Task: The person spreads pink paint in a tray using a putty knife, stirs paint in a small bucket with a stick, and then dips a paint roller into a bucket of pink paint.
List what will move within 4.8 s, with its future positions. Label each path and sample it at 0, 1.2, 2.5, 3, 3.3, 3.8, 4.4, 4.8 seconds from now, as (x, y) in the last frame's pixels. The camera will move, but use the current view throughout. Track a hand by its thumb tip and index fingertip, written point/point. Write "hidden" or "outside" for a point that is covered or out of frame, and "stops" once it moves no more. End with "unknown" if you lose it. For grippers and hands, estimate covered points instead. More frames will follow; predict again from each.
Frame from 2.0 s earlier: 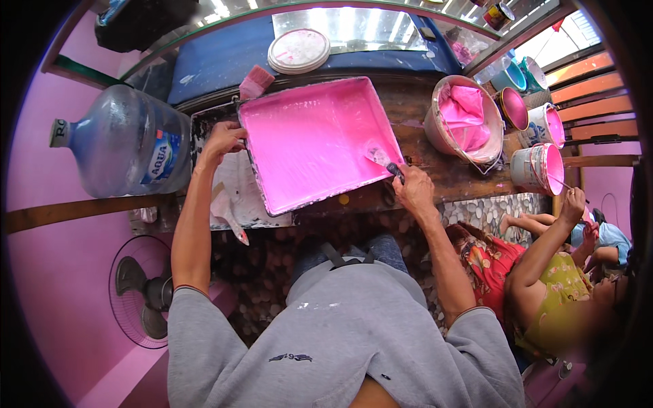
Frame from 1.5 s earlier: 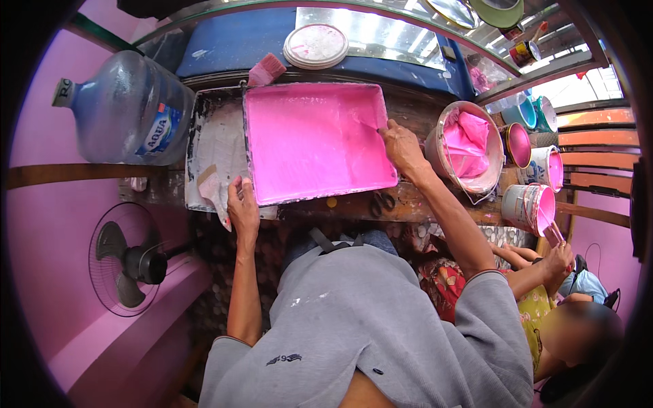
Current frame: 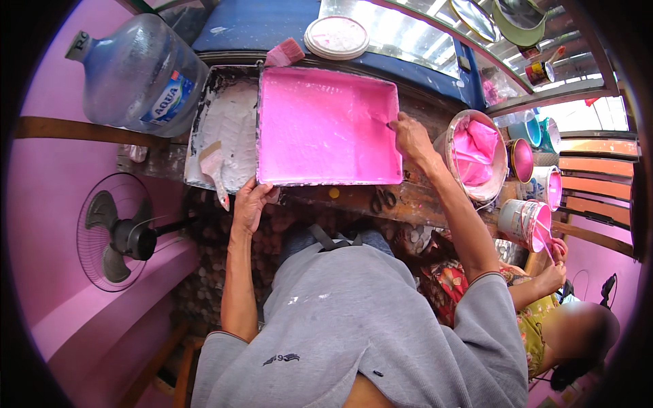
pink paint tray: (328, 126) (322, 116) (321, 116) (320, 114) (316, 122) (312, 126) stops
putty knife with dark handle: (385, 122) (378, 168) (382, 166) (385, 161) (382, 159) (370, 176) (373, 181) (375, 172)
left hand: (268, 183)/(270, 172) (252, 157)/(249, 151) (254, 156)/(251, 151) (265, 157)/(251, 152) (262, 166)/(245, 164) (255, 168)/(237, 160) (238, 251)/(237, 255) (254, 277)/(246, 279)
right hand: (396, 129)/(396, 130) (389, 177)/(386, 166) (392, 176)/(391, 168) (395, 173)/(394, 164) (393, 171)/(393, 162) (382, 183)/(381, 175) (384, 187)/(385, 178) (385, 183)/(387, 175)

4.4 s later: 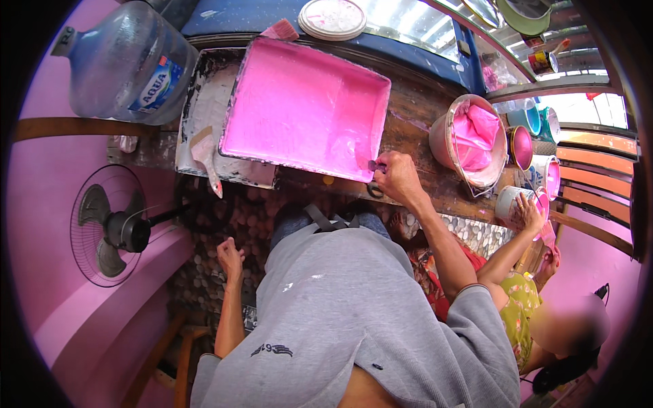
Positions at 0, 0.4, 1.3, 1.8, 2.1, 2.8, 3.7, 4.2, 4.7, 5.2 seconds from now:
putty knife with dark handle: (368, 164) (371, 155) (380, 140) (367, 142) (369, 131) (371, 114) (384, 116) (405, 149) (392, 153) (415, 148)
left hand: (231, 238)/(231, 242) (249, 264)/(241, 266) (249, 258)/(240, 259) (252, 259)/(243, 260) (252, 260)/(241, 260) (257, 263)/(252, 265) (256, 260)/(251, 261) (252, 252)/(246, 253) (253, 249)/(248, 249) (225, 208)/(260, 193)
right hand: (380, 170)/(381, 161) (382, 166)/(383, 158) (389, 150)/(389, 144) (383, 144)/(381, 137) (385, 134)/(383, 127) (389, 112)/(384, 106) (398, 129)/(398, 119) (421, 166)/(422, 159) (409, 176)/(407, 167) (432, 177)/(431, 164)

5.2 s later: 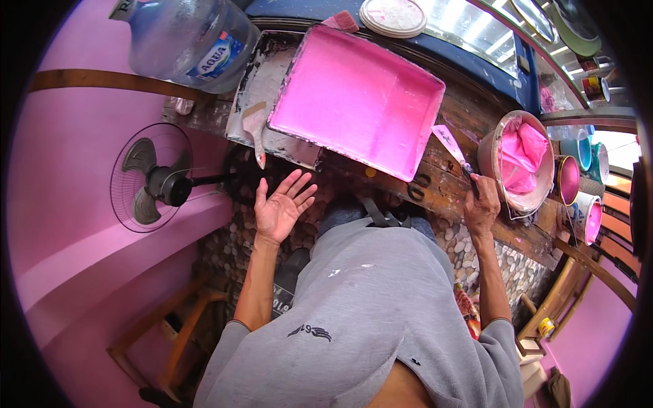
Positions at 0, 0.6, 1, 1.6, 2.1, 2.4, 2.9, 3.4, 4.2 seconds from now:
putty knife with dark handle: (458, 156) (425, 118) (427, 124) (417, 153) (412, 162) (407, 163) (412, 167) (414, 164) (416, 143)
left hand: (262, 179)/(298, 171) (292, 187)/(297, 190) (285, 211)/(285, 213) (288, 231)/(286, 233) stops
right hand: (471, 189)/(471, 175) (433, 135)/(434, 128) (435, 139)/(437, 133) (426, 165)/(426, 159) (420, 174)/(422, 168) (417, 175)/(419, 167) (422, 178)/(424, 171) (422, 173)/(424, 165) (425, 158)/(425, 152)

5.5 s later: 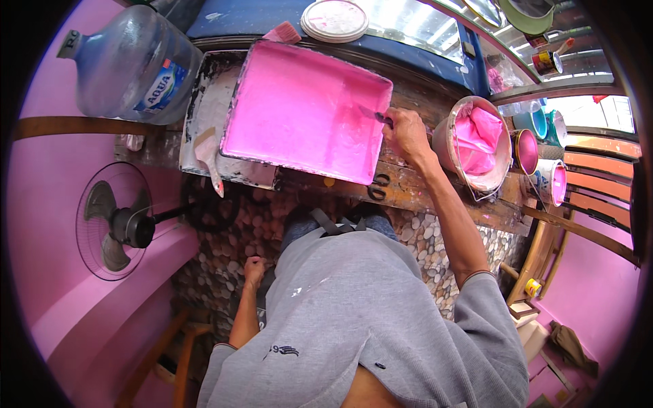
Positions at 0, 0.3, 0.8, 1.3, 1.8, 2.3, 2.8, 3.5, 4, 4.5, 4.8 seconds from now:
putty knife with dark handle: (375, 115) (372, 117) (378, 95) (368, 107) (379, 95) (370, 147) (371, 128) (376, 111) (374, 109) (371, 121) (381, 98)
left hand: (265, 258)/(260, 258) (265, 261)/(261, 260) (266, 263)/(261, 263) (265, 263)/(260, 264) (266, 263)/(261, 264) (267, 261)/(262, 260) (267, 262)/(261, 261) (272, 270)/(268, 270) (309, 289)/(309, 289) (303, 280)/(303, 285) (287, 281)/(290, 286)
right hand: (386, 129)/(385, 124) (387, 124)/(384, 120) (392, 101)/(389, 99) (385, 107)/(381, 105) (392, 103)/(388, 97) (387, 162)/(386, 156) (387, 139)/(384, 133) (390, 121)/(391, 116) (387, 113)/(385, 109) (384, 122)/(381, 118) (392, 106)/(389, 101)

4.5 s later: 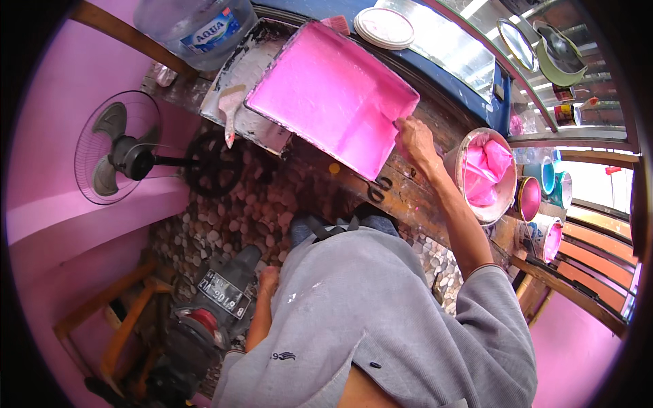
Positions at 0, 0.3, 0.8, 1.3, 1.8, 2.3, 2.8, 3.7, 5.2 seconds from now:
putty knife with dark handle: (392, 122) (407, 105) (399, 109) (390, 136) (391, 140) (381, 162) (373, 165) (380, 168) (392, 139)
left hand: (277, 263)/(276, 269) (261, 261)/(263, 266) (260, 263)/(259, 263) (258, 251)/(254, 251) (257, 243)/(252, 243) (256, 239)/(252, 239) (254, 238)/(250, 238) (253, 237)/(250, 236) (258, 241)/(258, 250)
right hand: (404, 126)/(402, 123) (415, 115)/(414, 109) (408, 115)/(406, 114) (401, 143)/(401, 140) (397, 156)/(398, 149) (390, 173)/(390, 166) (386, 175)/(387, 167) (391, 175)/(393, 168) (406, 142)/(404, 138)

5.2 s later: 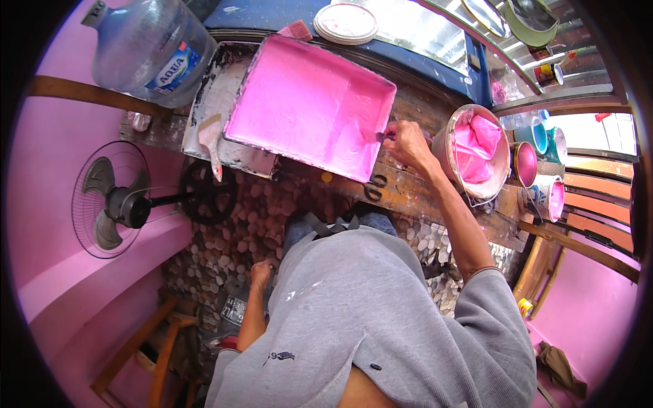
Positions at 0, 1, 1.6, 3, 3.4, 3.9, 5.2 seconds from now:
putty knife with dark handle: (377, 137) (382, 114) (388, 104) (379, 100) (382, 94) (378, 99) (374, 135)
right hand: (391, 137)/(388, 133) (393, 124)/(391, 118) (397, 114)/(394, 106) (392, 105)/(388, 97) (393, 101)/(392, 96) (390, 105)/(388, 97) (390, 147)/(388, 138)

